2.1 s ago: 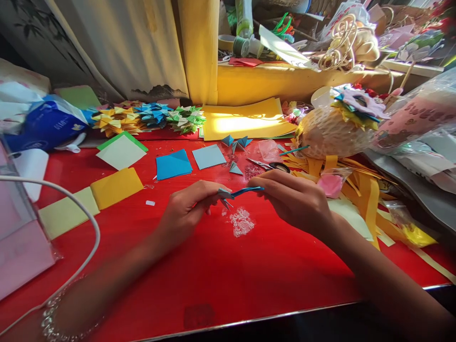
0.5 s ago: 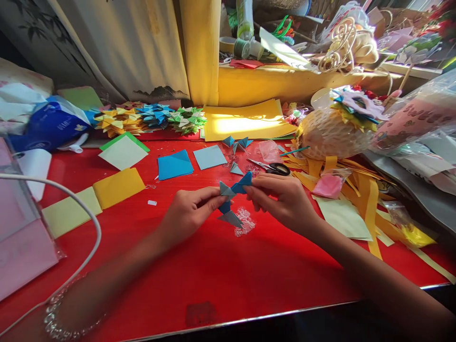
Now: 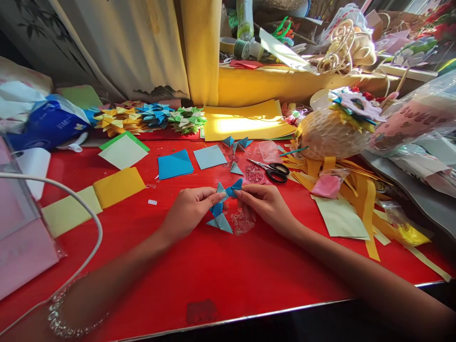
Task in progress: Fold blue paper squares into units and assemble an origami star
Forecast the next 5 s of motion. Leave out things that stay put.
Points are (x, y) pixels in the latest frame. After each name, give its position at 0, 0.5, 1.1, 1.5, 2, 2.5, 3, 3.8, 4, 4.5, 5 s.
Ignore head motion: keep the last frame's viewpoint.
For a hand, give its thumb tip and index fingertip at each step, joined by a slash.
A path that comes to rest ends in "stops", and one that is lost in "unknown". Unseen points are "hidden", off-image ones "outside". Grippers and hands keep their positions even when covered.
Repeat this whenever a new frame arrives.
blue origami star assembly: (219, 209) (216, 208) (215, 209) (216, 211) (212, 210) (206, 196) (213, 197) (207, 206) (204, 206) stops
bright blue folded paper unit: (234, 188) (234, 190) (234, 191) (234, 192) (227, 191) (213, 174) (222, 179) (219, 187) (218, 187) (219, 190) (220, 191)
pale blue folded paper unit: (236, 169) (236, 169) (236, 169) (236, 169) (236, 169) (236, 170) (235, 177) (231, 194) (231, 200) (233, 202) (233, 203)
left hand: (227, 193)/(225, 202) (228, 195)/(227, 204) (227, 190)/(228, 199) (226, 191)/(227, 200) (223, 190)/(221, 202) (213, 177)/(209, 180) (221, 185)/(217, 184) (221, 184)/(220, 190) stops
right hand: (238, 193)/(241, 208) (235, 194)/(240, 210) (233, 194)/(237, 209) (232, 194)/(238, 212) (248, 170)/(243, 176) (238, 173)/(232, 164) (231, 189)/(235, 186) (232, 194)/(228, 188) (232, 198)/(226, 189) stops

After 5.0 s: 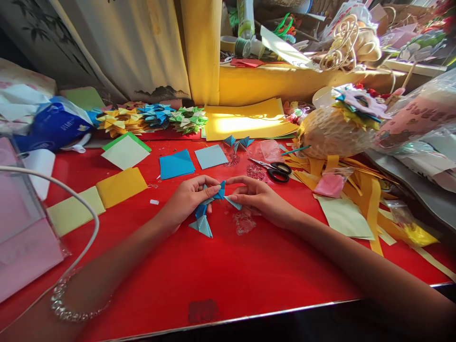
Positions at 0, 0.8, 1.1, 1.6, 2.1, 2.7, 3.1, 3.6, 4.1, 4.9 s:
blue origami star assembly: (203, 208) (203, 209) (203, 209) (202, 209) (203, 210) (203, 211) (208, 211) (211, 212) (210, 214) (220, 202)
pale blue folded paper unit: (234, 202) (235, 202) (235, 202) (235, 202) (234, 202) (235, 203) (235, 196) (236, 192) (235, 195) (219, 176)
bright blue folded paper unit: (245, 143) (245, 143) (245, 143) (245, 143) (245, 143) (245, 143) (245, 143) (245, 143) (245, 143) (241, 168)
left hand: (224, 186)/(221, 187) (223, 186)/(221, 188) (223, 186)/(221, 189) (223, 186)/(221, 188) (223, 186)/(222, 187) (223, 188)/(222, 190) (225, 187)/(224, 190) (224, 188)/(227, 192) (230, 195)/(223, 201) (223, 187)/(219, 178)
right hand: (232, 197)/(225, 185) (232, 196)/(226, 186) (231, 196)/(226, 186) (231, 196)/(226, 187) (231, 196)/(225, 188) (232, 197)/(226, 187) (234, 189)/(231, 178) (232, 192)/(236, 205) (231, 193)/(235, 206) unknown

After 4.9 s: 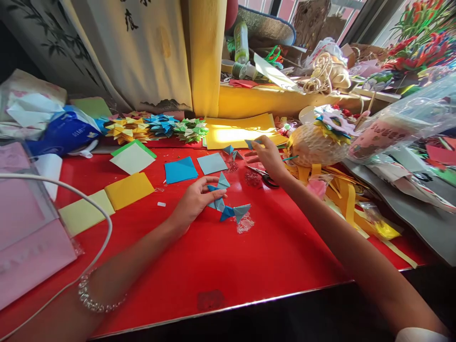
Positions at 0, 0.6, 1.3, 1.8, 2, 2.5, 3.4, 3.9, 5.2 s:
blue origami star assembly: (224, 203) (223, 209) (223, 210) (224, 209) (224, 210) (223, 211) (222, 212) (223, 213) (223, 216)
pale blue folded paper unit: (223, 181) (224, 186) (225, 187) (225, 186) (224, 186) (225, 189) (224, 188) (225, 190) (227, 192)
bright blue folded paper unit: (242, 175) (238, 193) (238, 185) (237, 192) (239, 185) (240, 186) (241, 187) (241, 187) (239, 193)
left hand: (227, 190)/(222, 182) (228, 189)/(226, 190) (229, 189)/(225, 191) (228, 189)/(226, 192) (228, 190)/(226, 192) (230, 192)/(227, 194) (228, 191)/(227, 193) (229, 193)/(228, 196) (231, 194)/(231, 196)

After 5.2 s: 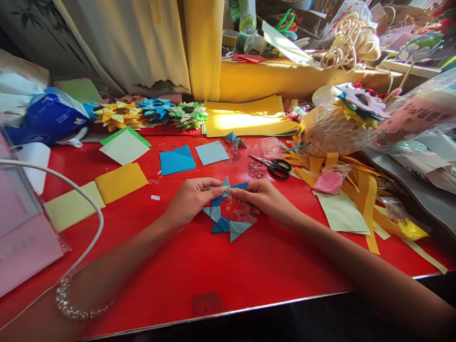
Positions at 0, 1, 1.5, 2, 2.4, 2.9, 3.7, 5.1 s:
blue origami star assembly: (222, 212) (220, 205) (223, 202) (216, 208) (215, 212) (215, 211) (218, 210) (226, 211)
pale blue folded paper unit: (226, 185) (215, 181) (212, 183) hidden hidden hidden hidden hidden
bright blue folded paper unit: (240, 187) (228, 178) (224, 177) (223, 182) (224, 185) stops
pale blue folded paper unit: (239, 143) (242, 154) (243, 177) (246, 180) (245, 186) stops
left hand: (230, 188)/(232, 189) (228, 186)/(225, 180) (232, 188)/(227, 183) (225, 177)/(223, 186) (225, 177)/(225, 190) (223, 178)/(224, 189) (226, 179)/(225, 188) (230, 187)/(229, 190)
right hand: (231, 190)/(235, 206) (243, 153)/(237, 149) (241, 178)/(243, 177) (243, 179)/(241, 181) (242, 185)/(239, 189) (239, 186)/(238, 194) (240, 184)/(239, 190) (234, 191)/(234, 202)

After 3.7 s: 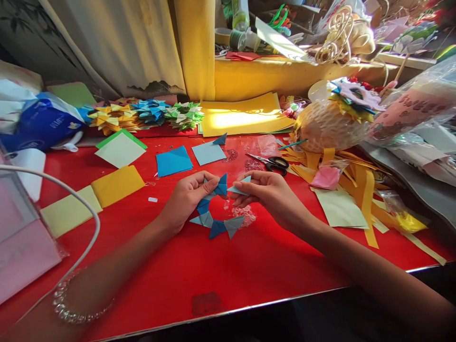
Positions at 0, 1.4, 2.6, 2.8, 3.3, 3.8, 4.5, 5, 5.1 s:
blue origami star assembly: (214, 210) (223, 210) (219, 202) (216, 202) (218, 203) (218, 204) (228, 206) (225, 209) (221, 205)
pale blue folded paper unit: (240, 186) (238, 187) (219, 177) (217, 178) (218, 178) (216, 179) (224, 185) (224, 187) (218, 180)
bright blue folded paper unit: (220, 141) (220, 141) (242, 163) (246, 157) (231, 173) (227, 173) (219, 174) stops
left hand: (221, 179)/(221, 188) (226, 187)/(226, 189) (219, 176)/(212, 177) (217, 176)/(212, 176) (222, 181)/(214, 173) (222, 182)/(216, 175) (223, 182)/(222, 178) (226, 185)/(223, 182) (220, 180)/(218, 179)
right hand: (236, 183)/(236, 189) (230, 191)/(231, 201) (245, 165)/(249, 165) (250, 162)/(252, 160) (242, 177)/(234, 177) (239, 180)/(227, 175) (226, 186)/(226, 190) (229, 180)/(230, 187) (231, 173)/(227, 164)

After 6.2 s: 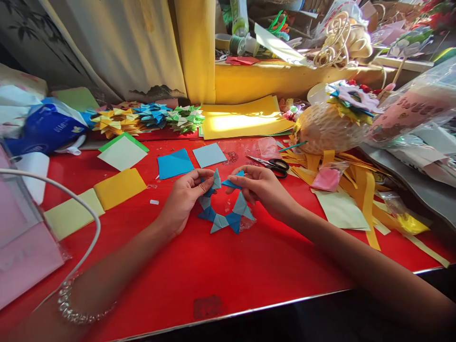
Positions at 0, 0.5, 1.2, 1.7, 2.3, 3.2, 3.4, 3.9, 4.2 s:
blue origami star assembly: (223, 206) (224, 207) (224, 206) (221, 206) (226, 206) (226, 206) (227, 207) (229, 206) (219, 184)
pale blue folded paper unit: (217, 181) (217, 181) (217, 180) (218, 180) (221, 182) (220, 182) (222, 184) (222, 182) (205, 169)
bright blue folded paper unit: (234, 181) (234, 181) (234, 183) (234, 183) (237, 180) (238, 185) (238, 186) (238, 183) (218, 165)
left hand: (217, 178)/(215, 176) (218, 178)/(216, 178) (217, 178)/(215, 177) (217, 178)/(215, 176) (223, 183)/(220, 177) (222, 182)/(219, 178) (224, 185)/(222, 180) (223, 183)/(220, 177) (208, 169)/(205, 166)
right hand: (233, 177)/(232, 183) (234, 175)/(233, 182) (232, 177)/(232, 184) (232, 178)/(234, 185) (234, 175)/(238, 182) (230, 185)/(230, 196) (231, 184)/(229, 197) (231, 180)/(229, 188) (235, 174)/(229, 181)

